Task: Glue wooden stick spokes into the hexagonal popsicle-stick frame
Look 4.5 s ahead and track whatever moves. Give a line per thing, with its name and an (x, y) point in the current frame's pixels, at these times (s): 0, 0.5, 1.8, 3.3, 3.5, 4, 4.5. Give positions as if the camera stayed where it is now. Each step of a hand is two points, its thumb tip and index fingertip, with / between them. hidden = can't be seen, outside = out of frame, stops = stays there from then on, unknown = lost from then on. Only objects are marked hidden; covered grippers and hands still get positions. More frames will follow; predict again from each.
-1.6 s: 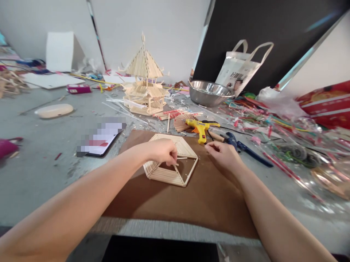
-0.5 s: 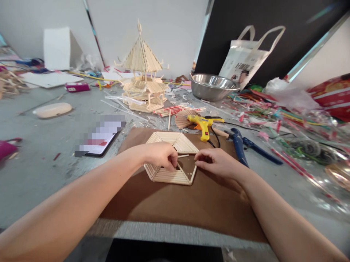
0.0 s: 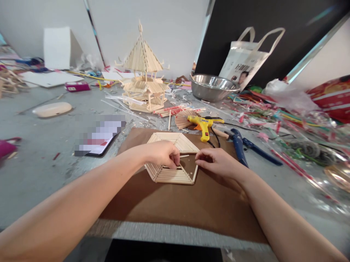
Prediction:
short wooden stick: (178, 167) (178, 159) (163, 129) stops
wooden stick: (170, 120) (170, 120) (169, 104) (185, 169) stops
left hand: (175, 169)/(178, 166) (175, 161)/(177, 158) (171, 115)/(166, 119) (176, 169)/(177, 169) (176, 170)/(176, 170) (178, 169)/(175, 170) (181, 169)/(176, 169)
right hand: (198, 162)/(197, 163) (198, 161)/(197, 163) (232, 143)/(244, 143) (195, 172)/(189, 171) (193, 172)/(187, 172) stops

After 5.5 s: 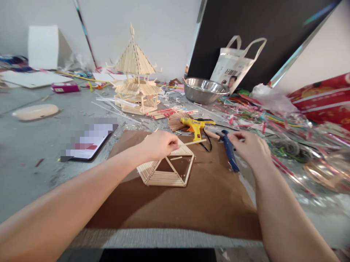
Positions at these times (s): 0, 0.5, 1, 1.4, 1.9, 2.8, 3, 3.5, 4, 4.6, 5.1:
blue pipe cutter: (229, 146) (228, 136) (227, 120) (211, 129) (218, 129) (197, 142) (192, 145) stops
wooden stick: (189, 143) (184, 104) (176, 116) (177, 123) (183, 127) (191, 128) (193, 134) (192, 133) (193, 134) stops
left hand: (180, 146)/(174, 151) (175, 116)/(174, 126) (172, 132)/(173, 135) (172, 135)/(172, 142) (175, 139)/(176, 145) (178, 138)/(179, 143) (180, 143)/(184, 145) (179, 143)/(180, 150) (179, 142)/(178, 151) (178, 142)/(179, 148) (182, 142)/(183, 148)

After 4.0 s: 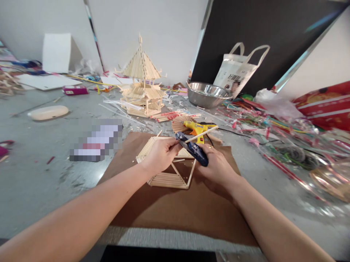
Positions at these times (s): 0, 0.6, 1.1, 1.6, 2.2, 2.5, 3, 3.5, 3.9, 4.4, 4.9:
left hand: (183, 144)/(181, 153) (182, 145)/(182, 150) (185, 145)/(186, 151) (187, 145)/(184, 152) (185, 144)/(183, 152) (185, 143)/(182, 152) (183, 144)/(186, 148) (189, 145)/(185, 153) (189, 147)/(186, 155) (187, 148)/(184, 157) (186, 144)/(184, 152)
right hand: (200, 162)/(194, 147) (199, 162)/(195, 151) (201, 163)/(194, 145) (201, 163)/(193, 143) (201, 163)/(194, 145) (200, 163)/(195, 150) (199, 162)/(195, 149) (202, 163)/(193, 144) (201, 163)/(193, 144) (202, 165)/(192, 147) (200, 164)/(195, 154)

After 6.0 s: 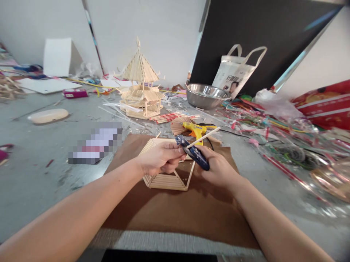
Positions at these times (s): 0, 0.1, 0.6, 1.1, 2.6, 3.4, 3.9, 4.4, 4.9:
blue pipe cutter: (195, 153) (195, 153) (196, 153) (194, 152) (192, 152) (223, 136) (222, 140) stops
wooden stick: (198, 140) (198, 140) (197, 136) (191, 136) (177, 147) (175, 171) (174, 173) stops
left hand: (185, 150)/(181, 159) (185, 150)/(181, 159) (187, 147)/(181, 155) (183, 144)/(179, 153) (181, 146)/(177, 155) (172, 173)/(172, 172) (171, 174)/(170, 174) stops
right hand: (201, 166)/(190, 148) (201, 166)/(191, 149) (202, 167)/(194, 157) (198, 166)/(197, 165) (194, 165)/(195, 168) (216, 143)/(227, 136) (214, 146)/(227, 143) (214, 147)/(227, 143) (214, 147)/(231, 145)

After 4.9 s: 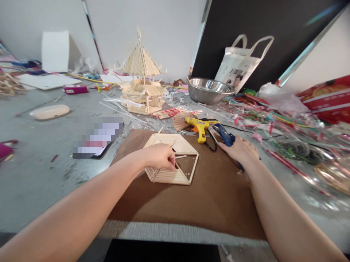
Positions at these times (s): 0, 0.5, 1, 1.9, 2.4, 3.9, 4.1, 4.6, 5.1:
yellow hot glue gun: (200, 126) (200, 126) (200, 126) (200, 126) (200, 126) (214, 129) (219, 132) (208, 147) (207, 148)
blue pipe cutter: (227, 137) (227, 137) (227, 137) (228, 137) (231, 143) (233, 141) stops
wooden stick: (176, 169) (175, 169) (175, 169) (174, 170) (178, 166) (176, 136) (171, 133) (169, 134) (170, 135)
left hand: (174, 169)/(173, 168) (173, 169)/(173, 169) (174, 169)/(173, 168) (174, 169)/(173, 169) (174, 169)/(174, 168) (179, 136)/(176, 139) (175, 132)/(170, 134) stops
right hand: (218, 142)/(234, 140) (218, 142)/(234, 140) (218, 142)/(234, 141) (220, 142)/(237, 141) (221, 142)/(238, 140) (213, 144)/(212, 140) (209, 143)/(210, 143) (197, 158)/(196, 151) (198, 157)/(196, 150)

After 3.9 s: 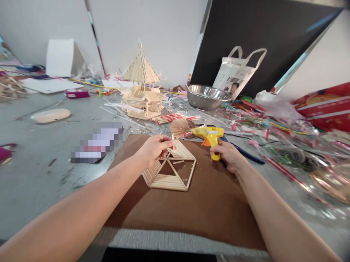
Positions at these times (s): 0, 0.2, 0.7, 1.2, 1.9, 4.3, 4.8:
yellow hot glue gun: (211, 135) (215, 138) (204, 153) (204, 154) (204, 153) hidden (212, 144)
wooden stick: (173, 141) (169, 138) (166, 140) (167, 141) (168, 140) (176, 166) (175, 172)
left hand: (177, 142)/(173, 144) (172, 137)/(168, 140) (169, 135)/(166, 141) (171, 136)/(167, 140) (170, 136)/(167, 141) (171, 166)/(173, 167) (170, 173)/(173, 173)
right hand: (210, 150)/(209, 146) (205, 149)/(206, 149) (194, 164)/(193, 156) stops

